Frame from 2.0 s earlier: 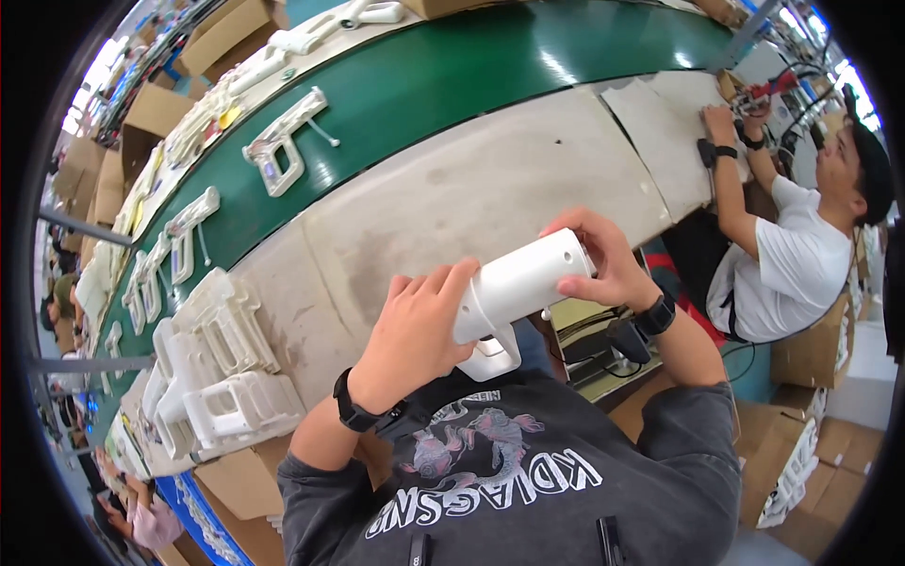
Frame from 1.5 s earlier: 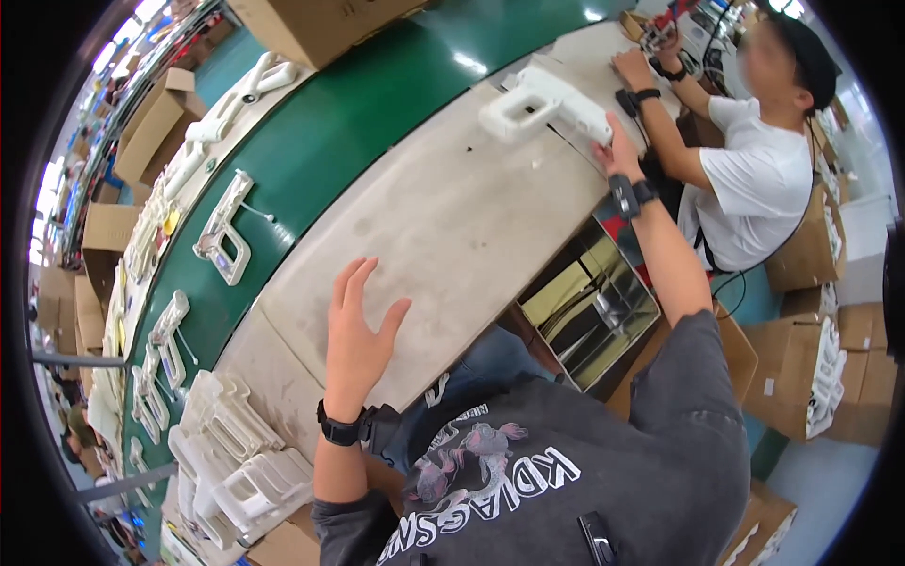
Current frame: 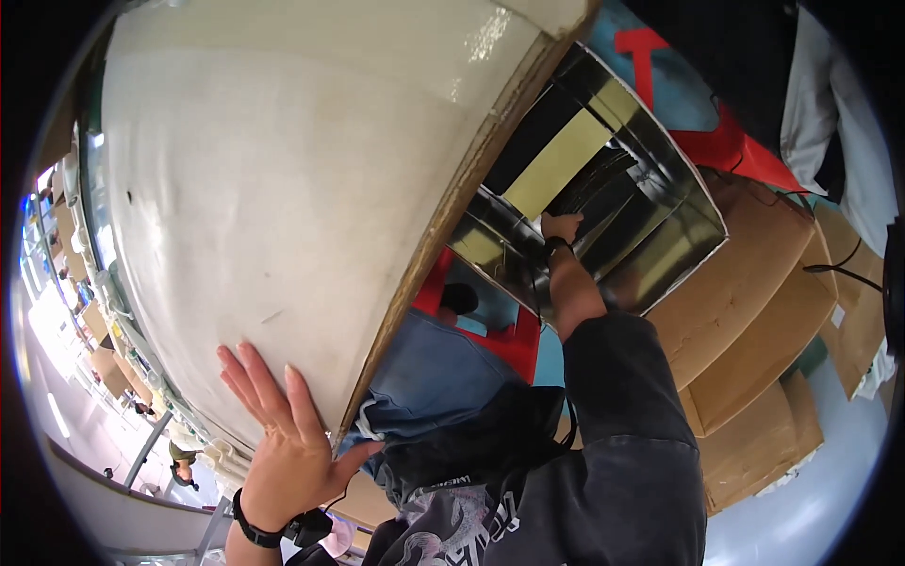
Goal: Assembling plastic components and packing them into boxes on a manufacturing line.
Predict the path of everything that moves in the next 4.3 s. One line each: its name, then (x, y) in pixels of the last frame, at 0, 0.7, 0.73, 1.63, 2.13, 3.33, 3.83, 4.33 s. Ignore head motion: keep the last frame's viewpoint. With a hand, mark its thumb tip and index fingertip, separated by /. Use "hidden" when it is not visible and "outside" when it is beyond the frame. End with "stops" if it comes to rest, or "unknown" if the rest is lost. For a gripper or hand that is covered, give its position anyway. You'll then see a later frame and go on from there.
stack of black foam pad sheets: hidden (640, 439) (642, 499) (143, 251) (141, 469) stops
black foam pad sheet with yellow backing: hidden hidden hidden hidden (204, 408) (296, 457) (306, 455) (321, 445)
toy gun half with motor and wires: (121, 351) (121, 351) (121, 351) (121, 351) (121, 351) (225, 373) (234, 392) (234, 392)
left hand: (370, 445)/(282, 358) (353, 428)/(274, 381) (337, 439)/(259, 397) (272, 475)/(248, 448) (208, 489)/(194, 456) (282, 520)/(259, 489) (284, 512)/(265, 483) (303, 509)/(288, 492)
right hand: (540, 211)/(573, 214) (674, 546)/(730, 450) outside/(741, 517) (193, 295)/(109, 189) (231, 507)/(155, 473) (302, 452)/(292, 448) (254, 496)/(237, 494) (263, 485)/(256, 477)

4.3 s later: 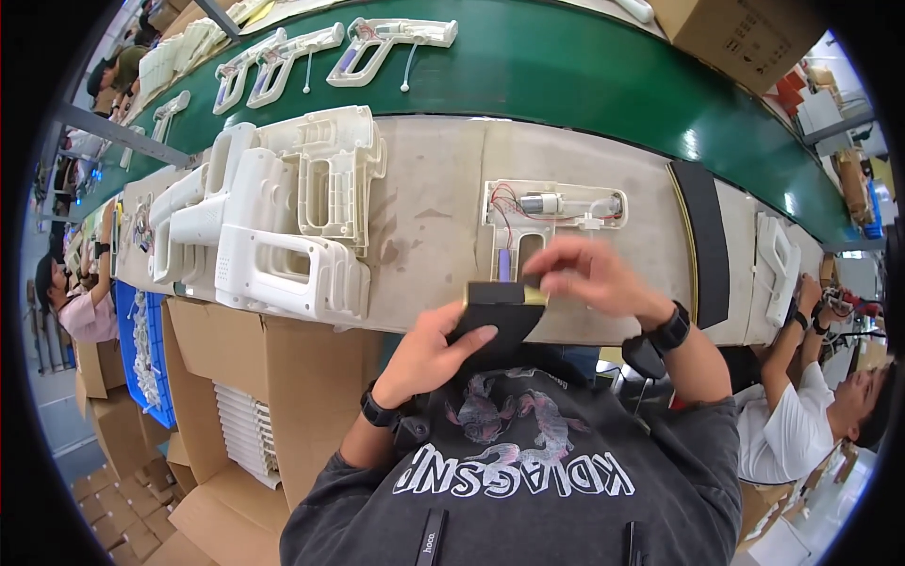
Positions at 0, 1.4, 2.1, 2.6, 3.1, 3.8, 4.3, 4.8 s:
black foam pad sheet with yellow backing: (499, 317) (477, 345) (606, 308) (668, 271) stops
white toy gun cover shell: (266, 258) (266, 258) (266, 258) (270, 239) (535, 232) (550, 227) (580, 222) (768, 217)
left hand: (490, 340)/(500, 312) (466, 356)/(476, 327) (508, 341)/(511, 279) (260, 246)/(218, 217) (498, 246)/(514, 168) (527, 237)/(546, 177) (567, 235)/(589, 174) (620, 225)/(635, 172)
right hand: (544, 289)/(531, 272) (540, 272)/(504, 262) (630, 340)/(621, 274) (707, 249)/(714, 218) (631, 233)/(635, 164) (611, 228)/(604, 180) (629, 235)/(629, 186) (760, 271)/(771, 276)

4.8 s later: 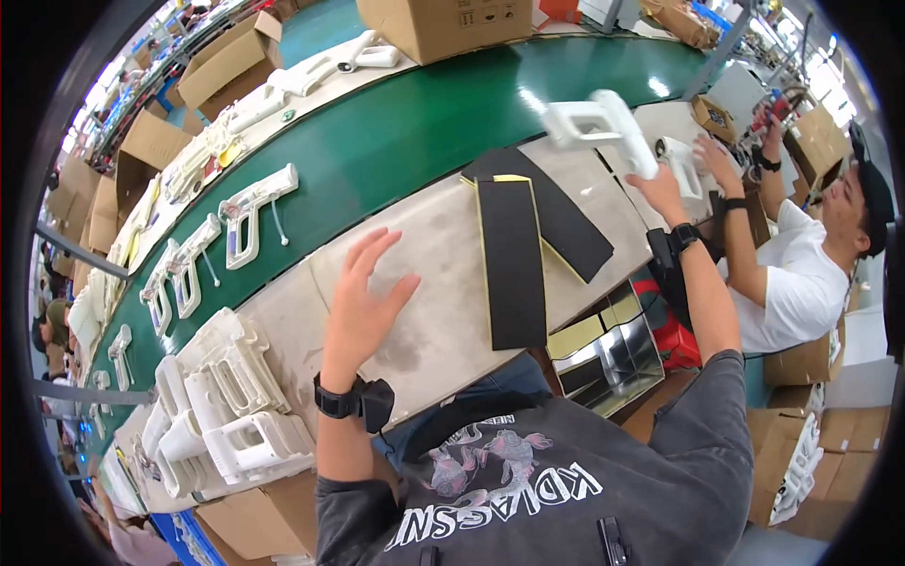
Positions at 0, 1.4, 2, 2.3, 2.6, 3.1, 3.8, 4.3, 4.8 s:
black foam pad sheet with yellow backing: (512, 260) (341, 417) (323, 445) (351, 414) (394, 403) (435, 413) (392, 403) (405, 421) (372, 436)
white toy gun cover shell: (605, 127) (624, 152) stops
toy gun half with motor and wires: (254, 209) (281, 193) (299, 216) (402, 295) (398, 304) stops
left hand: (417, 277)/(399, 229) (324, 438)/(316, 398) (297, 459)/(294, 416) (323, 424)/(321, 382) (378, 401)/(369, 365) (428, 434)/(418, 402) (384, 409)/(375, 376) (397, 434)/(384, 406) (357, 439)/(345, 410)
right hand: (630, 177)/(646, 171) (270, 256)/(269, 237) (322, 299)/(321, 288) (429, 381)/(425, 368) (438, 355)/(421, 343) (407, 363)/(385, 354) (405, 340)/(381, 327) (423, 386)/(402, 380) (415, 352)/(390, 366)

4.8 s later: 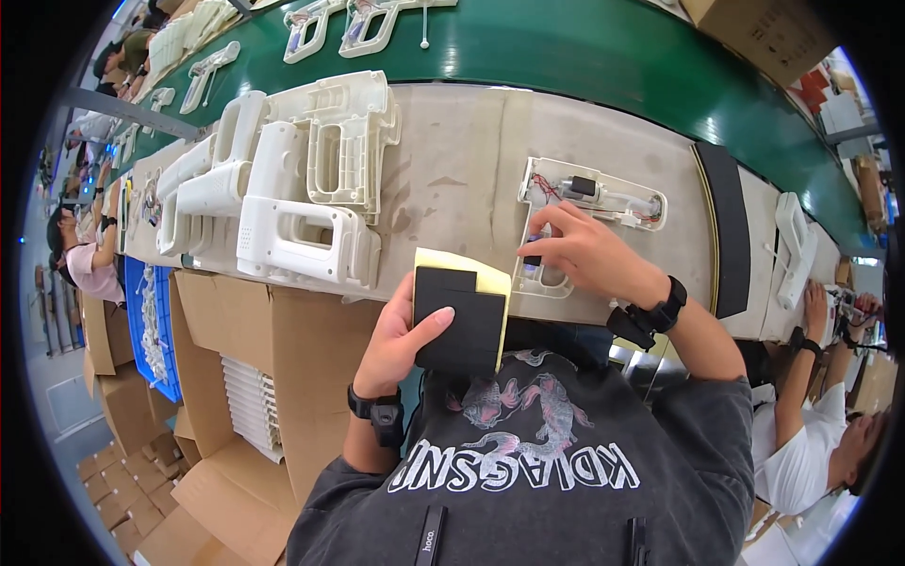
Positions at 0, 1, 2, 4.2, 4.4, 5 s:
black foam pad sheet with yellow backing: (461, 314) (535, 327) (535, 327) (588, 338) (707, 290) (694, 267)
white toy gun cover shell: (286, 222) (286, 222) (286, 222) (286, 222) (286, 222) (274, 204)
left hand: (448, 310)/(448, 268) (523, 341)/(520, 311) (523, 334)/(529, 300) (535, 362)/(543, 318) (360, 250)/(339, 210) (278, 238)/(224, 186)
right hand: (558, 259)/(528, 255) (537, 265)/(534, 229) (539, 263)/(543, 246) (620, 367)/(612, 294) (756, 252)/(757, 209) (739, 231)/(740, 199)

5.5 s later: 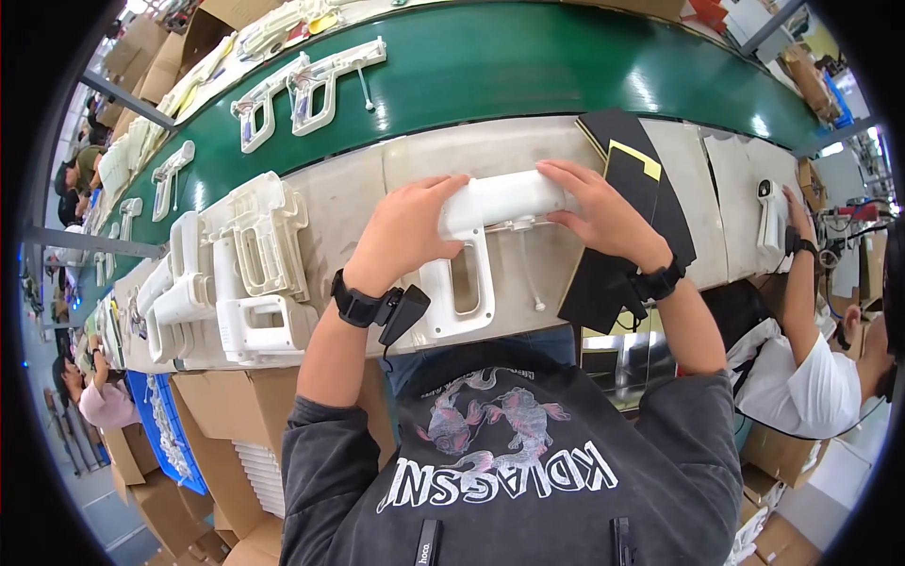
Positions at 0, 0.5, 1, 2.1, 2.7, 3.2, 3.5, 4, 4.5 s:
black foam pad sheet with yellow backing: (611, 241) (611, 241) (611, 241) (595, 236) (378, 294) (351, 328) (316, 325) (361, 315) (416, 333)
white toy gun cover shell: (478, 233) (483, 234) (486, 237) (732, 156) stops
toy gun half with motor and wires: (328, 81) (328, 81) (328, 81) (328, 81) (328, 81) (358, 62) (382, 109) (467, 220) (456, 221)
left hand: (455, 241)/(465, 176) (461, 245)/(471, 183) (463, 252)/(470, 189) (592, 237)/(584, 207) (386, 323)/(356, 262) (368, 366)/(330, 302) (325, 376)/(290, 303) (353, 343)/(344, 296) (428, 370)/(420, 312)
right hand: (555, 219)/(541, 166) (554, 224)/(540, 176) (538, 221)/(505, 174) (727, 201)/(739, 203) (387, 115)/(378, 100) (365, 110)/(366, 103) (411, 202)/(406, 190) (472, 314)/(463, 302) (452, 296)/(430, 272)

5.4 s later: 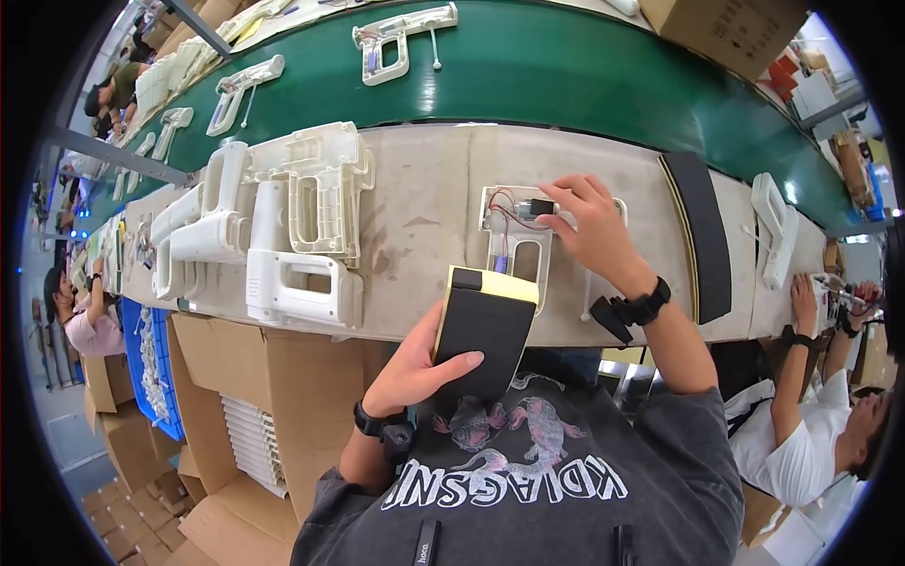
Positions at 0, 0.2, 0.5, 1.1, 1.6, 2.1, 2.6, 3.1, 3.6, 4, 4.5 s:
black foam pad sheet with yellow backing: (484, 331) (501, 326) (504, 358) (480, 359) (490, 353) (686, 315) (666, 275) (671, 268) stops
white toy gun cover shell: (283, 270) (283, 270) (283, 270) (283, 270) (283, 270) (283, 270) (289, 271) (401, 257) (546, 231) (544, 236) (546, 239)
left hand: (479, 357)/(476, 296) (491, 356)/(490, 298) (489, 386)/(499, 331) (463, 385)/(473, 329) (475, 379)/(482, 325) (386, 334)/(384, 280) (287, 276)/(245, 254) (383, 302)/(341, 221) (519, 235)/(548, 175) (519, 240)/(549, 183) (519, 244)/(548, 188)
right hand: (545, 217)/(542, 193) (524, 272)/(513, 244) (517, 332)/(500, 314) (540, 267)/(498, 259) (551, 291)/(514, 261) (720, 286)/(717, 229) (694, 220)/(691, 189) (653, 250)/(653, 196) (614, 234)/(611, 181) (611, 240)/(607, 190) (610, 243)/(605, 192)

